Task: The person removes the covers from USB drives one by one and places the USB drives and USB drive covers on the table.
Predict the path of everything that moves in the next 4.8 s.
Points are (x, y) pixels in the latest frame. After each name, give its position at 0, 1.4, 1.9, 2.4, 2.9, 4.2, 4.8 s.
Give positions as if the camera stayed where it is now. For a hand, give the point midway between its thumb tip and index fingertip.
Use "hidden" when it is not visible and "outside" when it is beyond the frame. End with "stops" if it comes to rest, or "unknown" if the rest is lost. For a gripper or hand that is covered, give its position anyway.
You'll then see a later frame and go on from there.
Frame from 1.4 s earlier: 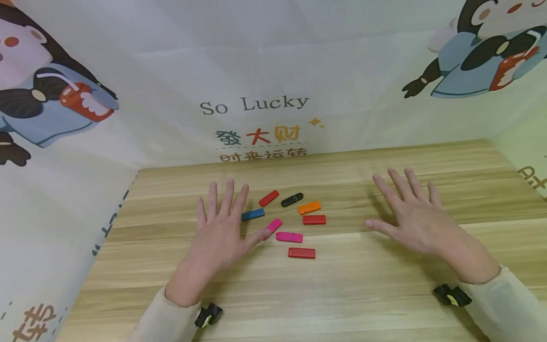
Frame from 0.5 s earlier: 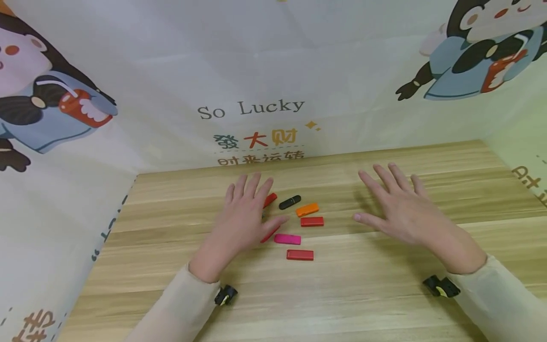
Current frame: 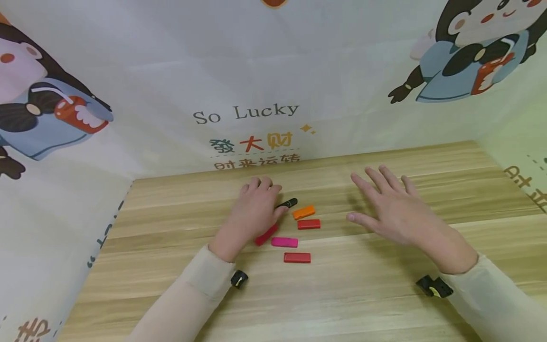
black USB drive: (285, 204) (290, 200) (290, 202) (294, 207) (298, 213) (302, 216) (305, 218)
black USB drive cover: (294, 201) (297, 198) (298, 201) (303, 205) (308, 210) (313, 215) (314, 218)
left hand: (278, 197) (280, 202) (281, 202) (285, 207) (289, 210) (295, 214) (295, 216)
right hand: (338, 192) (325, 195) (318, 195) (309, 202) (302, 206) (299, 214) (302, 216)

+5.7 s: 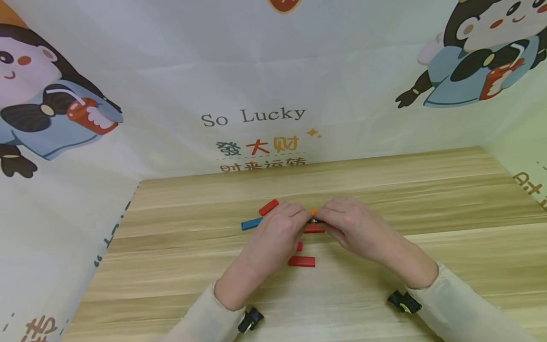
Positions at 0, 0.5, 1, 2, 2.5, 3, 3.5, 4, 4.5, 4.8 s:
black USB drive: (311, 220) (310, 221) (310, 221) (305, 217) (304, 216) (302, 213) (308, 201) (316, 189) (327, 184) (333, 184)
black USB drive cover: (319, 220) (319, 221) (319, 221) (323, 216) (326, 213) (330, 214) (339, 218) (348, 224) (348, 228) (348, 229)
left hand: (303, 219) (303, 219) (303, 219) (299, 216) (297, 214) (294, 211) (299, 198) (306, 188) (317, 183) (321, 182)
right hand: (306, 220) (306, 219) (307, 219) (309, 216) (313, 212) (317, 213) (326, 215) (334, 221) (336, 224) (335, 226)

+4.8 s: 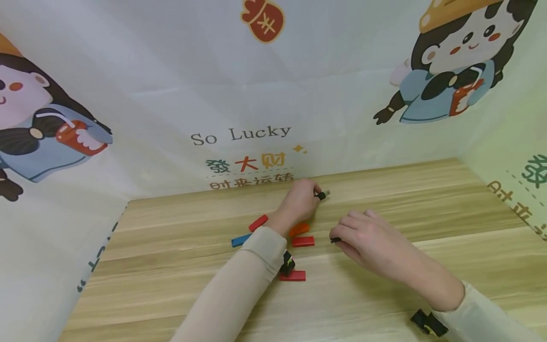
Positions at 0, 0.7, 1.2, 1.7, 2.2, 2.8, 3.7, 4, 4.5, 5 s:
black USB drive cover: (335, 239) (337, 240) (336, 236) (336, 222) (337, 210) (335, 203) stops
left hand: (310, 194) (311, 197) (313, 192) (306, 188) (296, 195) (280, 216) (268, 237) stops
right hand: (323, 237) (324, 237) (324, 232) (325, 220) (325, 210) (325, 203) (321, 200) stops

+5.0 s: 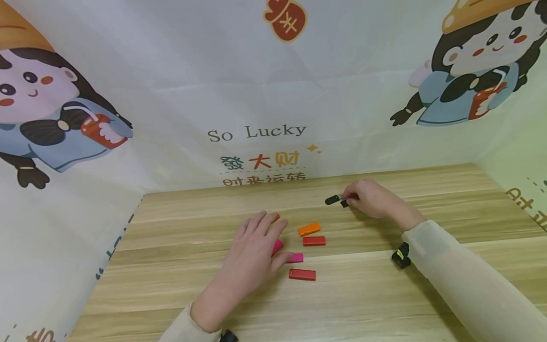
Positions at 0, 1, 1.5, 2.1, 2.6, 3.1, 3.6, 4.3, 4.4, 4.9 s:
left hand: (282, 233) (289, 217) (294, 214) (300, 221) stops
right hand: (334, 198) (337, 201) (335, 208) (336, 217) (335, 220) (333, 221) (331, 219) (320, 217) (318, 218) (311, 222)

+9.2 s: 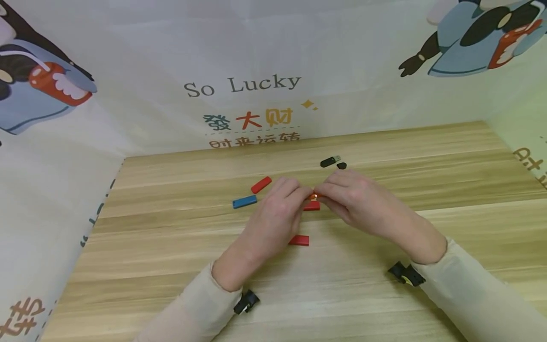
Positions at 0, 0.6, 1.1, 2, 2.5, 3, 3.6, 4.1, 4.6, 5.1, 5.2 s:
orange USB drive: (311, 197) (309, 195) (307, 192) (303, 190) (309, 182) (317, 179) (328, 172) (334, 167) (342, 172) (346, 174) (345, 175)
orange USB drive cover: (319, 196) (321, 194) (323, 190) (330, 188) (343, 189) (353, 187) (359, 185) (361, 185) stops
left hand: (304, 195) (302, 194) (298, 191) (296, 189) (300, 183) (309, 178) (316, 170) (321, 166) (328, 169) (333, 172) (333, 172)
right hand: (308, 196) (307, 196) (310, 192) (316, 189) (328, 190) (337, 189) (342, 186) (345, 186) stops

